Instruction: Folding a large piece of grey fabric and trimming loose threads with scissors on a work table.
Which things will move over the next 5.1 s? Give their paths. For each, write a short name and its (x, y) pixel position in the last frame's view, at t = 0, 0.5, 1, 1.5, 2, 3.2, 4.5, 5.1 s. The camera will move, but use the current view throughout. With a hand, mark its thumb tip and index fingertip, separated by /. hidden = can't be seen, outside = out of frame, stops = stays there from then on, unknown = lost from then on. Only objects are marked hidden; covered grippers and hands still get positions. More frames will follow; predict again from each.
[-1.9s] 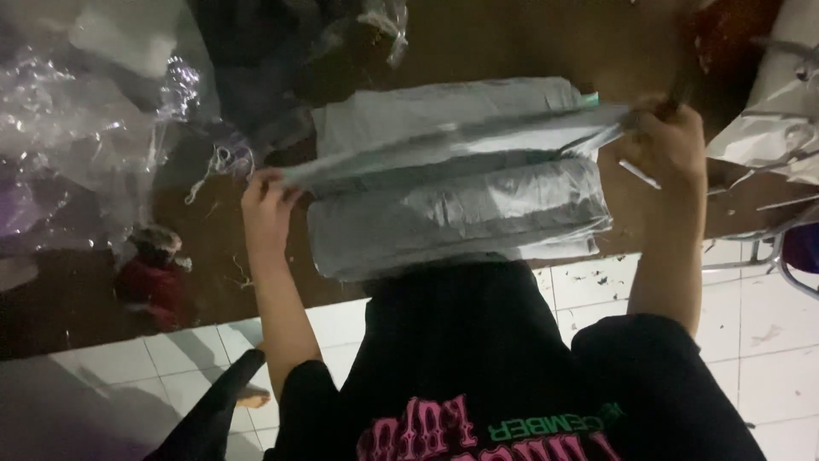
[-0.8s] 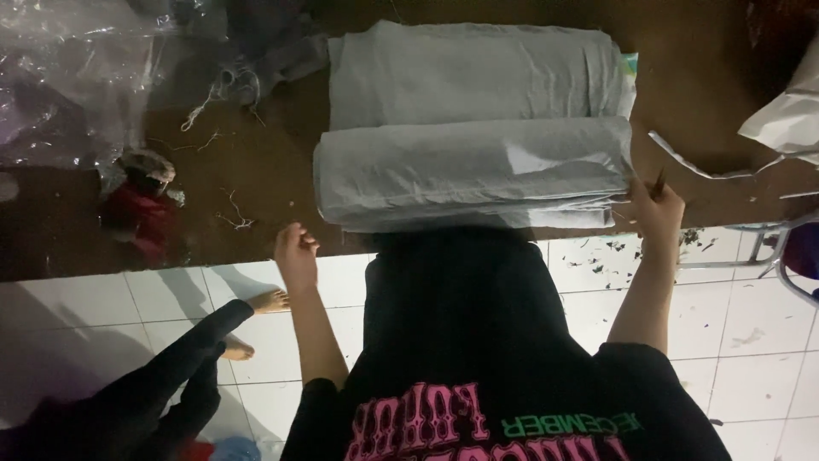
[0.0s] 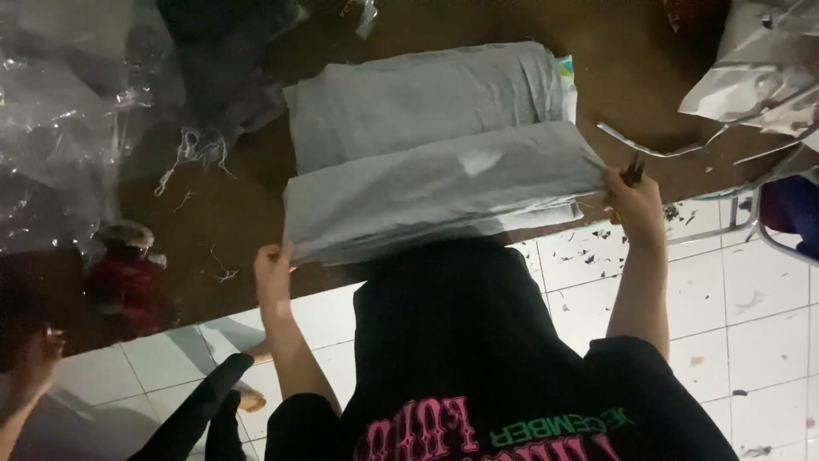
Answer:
grey fabric: (438, 154) (435, 147) (435, 145) (432, 144) (425, 139) (421, 128) (435, 154) (432, 153)
small black thread scissors: (633, 170) (573, 140) (534, 101) (513, 65) (508, 51) (615, 33) (444, 142) (467, 169)
left hand: (289, 245)/(282, 249) (324, 196)/(297, 173) (305, 113)/(307, 113) outside (257, 69)/(254, 61) (253, 136)/(242, 108) (305, 165)/(304, 174) (250, 297)/(246, 302)
right hand: (604, 173)/(608, 189) (564, 138)/(579, 121) (538, 86)/(531, 76) (492, 55)/(486, 77) (487, 48)/(486, 73) (594, 50)/(599, 58) (436, 144)/(441, 138) (456, 178)/(464, 165)

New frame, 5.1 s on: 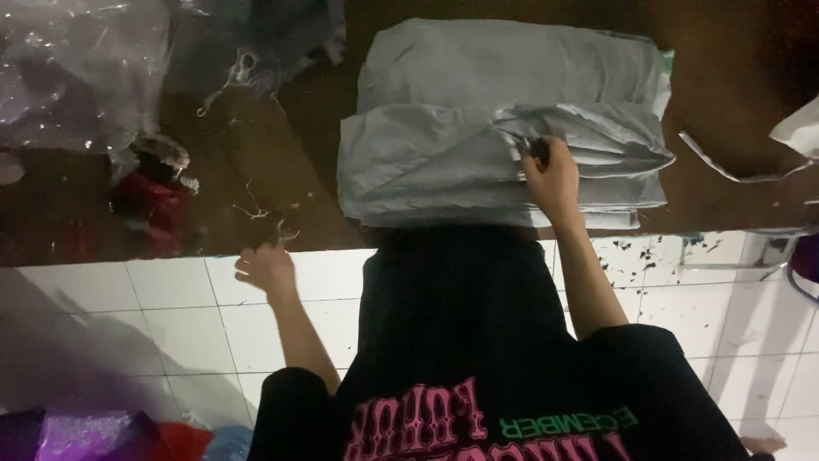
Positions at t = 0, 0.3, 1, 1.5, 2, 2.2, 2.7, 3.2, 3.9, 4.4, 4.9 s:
grey fabric: (502, 125) (495, 125) (487, 127) (490, 126) (488, 124) (489, 124) (488, 124) (483, 123) (486, 124) (486, 129) (493, 131)
small black thread scissors: (539, 150) (529, 149) (399, 190) (413, 181) (388, 178) (375, 200) (358, 210) (361, 196) (375, 193) (442, 185) (429, 200)
left hand: (277, 240)/(273, 245) (387, 205)/(374, 207) (375, 203)/(370, 200) (314, 209)/(304, 197) (346, 219)/(347, 215) (334, 216)/(333, 212) (337, 219)/(339, 215) (330, 199)/(333, 204) (339, 194)/(341, 198) (278, 262)/(274, 259) (364, 205)/(346, 195)
right hand: (524, 157)/(536, 145) (517, 157)/(530, 146) (404, 197)/(410, 197) (406, 193)/(415, 184) (382, 193)/(383, 174) (374, 216)/(378, 200) (357, 218)/(370, 214) (359, 206)/(361, 187) (377, 209)/(385, 194) (435, 192)/(437, 185) (418, 211)/(424, 197)

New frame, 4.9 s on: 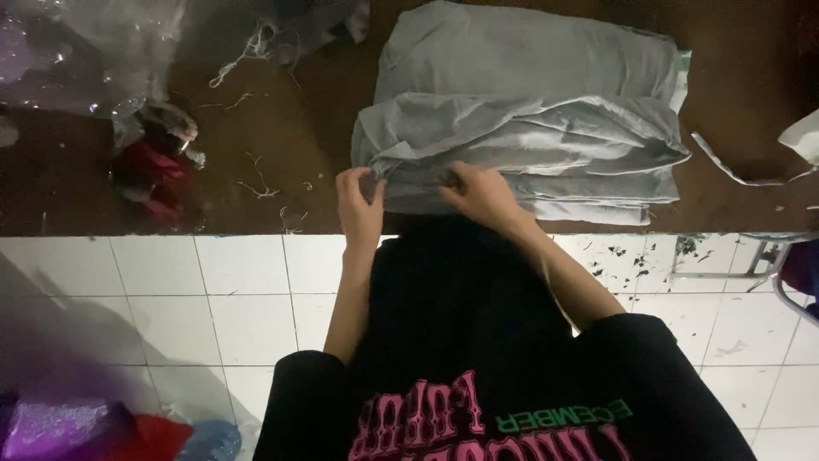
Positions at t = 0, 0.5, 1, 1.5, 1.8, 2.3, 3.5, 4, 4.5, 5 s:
grey fabric: (522, 113) (521, 115) (522, 116) (526, 114) (541, 115) (550, 117) (534, 113) (535, 115) (543, 114) (544, 114)
small black thread scissors: (452, 181) (405, 186) (379, 176) (376, 178) (380, 179) (388, 180) (376, 177) (371, 176) (381, 183) (398, 185)
left hand: (383, 183)/(367, 170) (375, 171)/(372, 167) (361, 170)/(362, 170) (359, 171)/(359, 172) (360, 173)/(359, 175) (362, 178)/(363, 180) (363, 169)/(360, 170) (360, 174)/(360, 173) (360, 170)/(360, 172) (305, 191)/(301, 185)
right hand: (439, 191)/(446, 178) (403, 199)/(413, 190) (386, 192)/(394, 182) (379, 187)/(387, 185) (377, 192)/(388, 188) (386, 191)/(396, 190) (381, 190)/(393, 187) (370, 187)/(385, 189) (378, 193)/(391, 189) (394, 194)/(407, 189)

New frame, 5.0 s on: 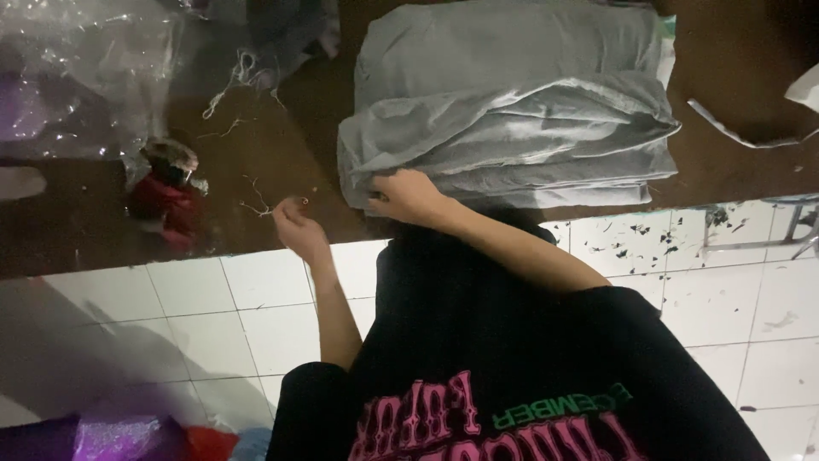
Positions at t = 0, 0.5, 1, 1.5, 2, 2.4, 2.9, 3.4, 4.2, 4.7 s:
grey fabric: (507, 108) (506, 111) (513, 101) (499, 108) (510, 104) (508, 99) (509, 86) (520, 100) (530, 115) (527, 115)
small black thread scissors: (375, 193) (697, 111) (751, 52) (701, 167) (688, 86) outside outside (730, 123) (647, 190) (640, 167)
left hand: (291, 209)/(288, 203) (367, 179)/(355, 161) (297, 112)/(295, 107) (334, 187)/(326, 170) (348, 101)/(349, 107) (376, 2)/(376, 4) (367, 15)/(364, 14) (346, 158)/(341, 134) (433, 145)/(428, 128) (580, 174)/(585, 162)
right hand: (372, 203)/(385, 196) (670, 122)/(691, 119) (738, 61)/(743, 38) (691, 162)/(689, 173) (674, 77)/(681, 88) outside/(650, 5) outside (700, 131)/(702, 136) (632, 183)/(635, 188) (624, 166)/(628, 172)

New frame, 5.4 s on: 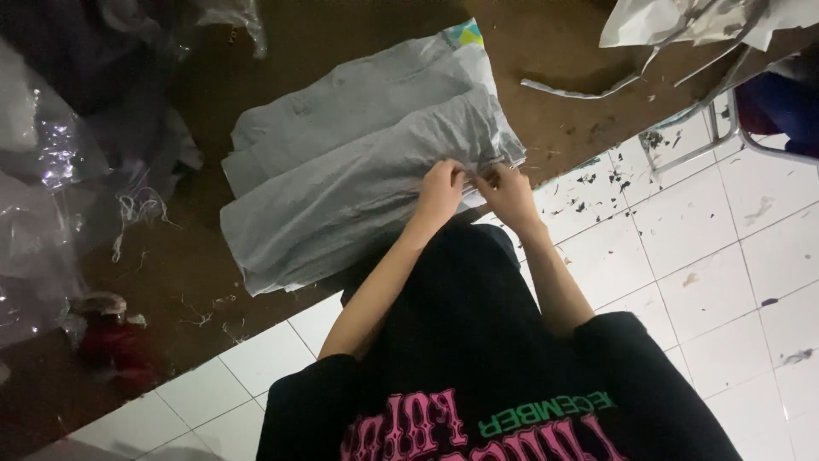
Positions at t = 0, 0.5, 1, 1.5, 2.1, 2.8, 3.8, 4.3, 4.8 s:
small black thread scissors: (488, 177) (493, 186) (488, 180) (483, 176) (503, 181) (510, 162) (482, 163) (510, 161) (502, 162)
left hand: (463, 174)/(463, 172) (472, 181)/(468, 181) (466, 178)/(465, 178) (466, 181)/(465, 180) (464, 186)/(470, 175) (468, 149)/(474, 144) (458, 131)/(455, 137) (460, 137)/(453, 138) (473, 173)/(473, 159)
right hand: (472, 180)/(482, 179) (481, 188)/(483, 192) (483, 190)/(497, 180) (480, 183)/(500, 190) (481, 186)/(485, 174) (496, 159)/(497, 158) (462, 179)/(482, 175) (493, 163)/(498, 155) (494, 167)/(496, 148)

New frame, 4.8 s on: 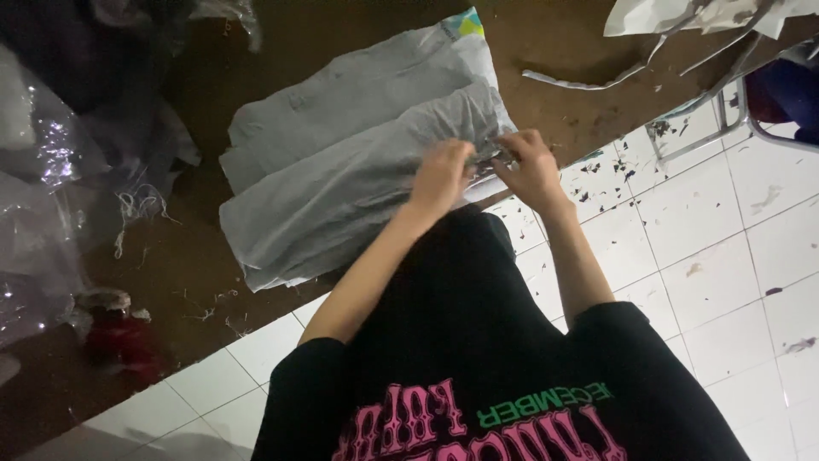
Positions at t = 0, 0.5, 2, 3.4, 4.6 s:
grey fabric: (369, 152) (368, 151) (364, 155) (347, 166) (351, 143)
small black thread scissors: (502, 156) (501, 118) (554, 116) (521, 148) (472, 28)
left hand: (473, 167)/(472, 153) (478, 151)/(465, 132) (542, 226)/(536, 223) (256, 267)/(224, 269) (213, 152)/(194, 154)
right hand: (493, 162)/(495, 142) (483, 128)/(483, 126) (541, 117)/(551, 102) (504, 147)/(517, 140) (453, 36)/(478, 23)

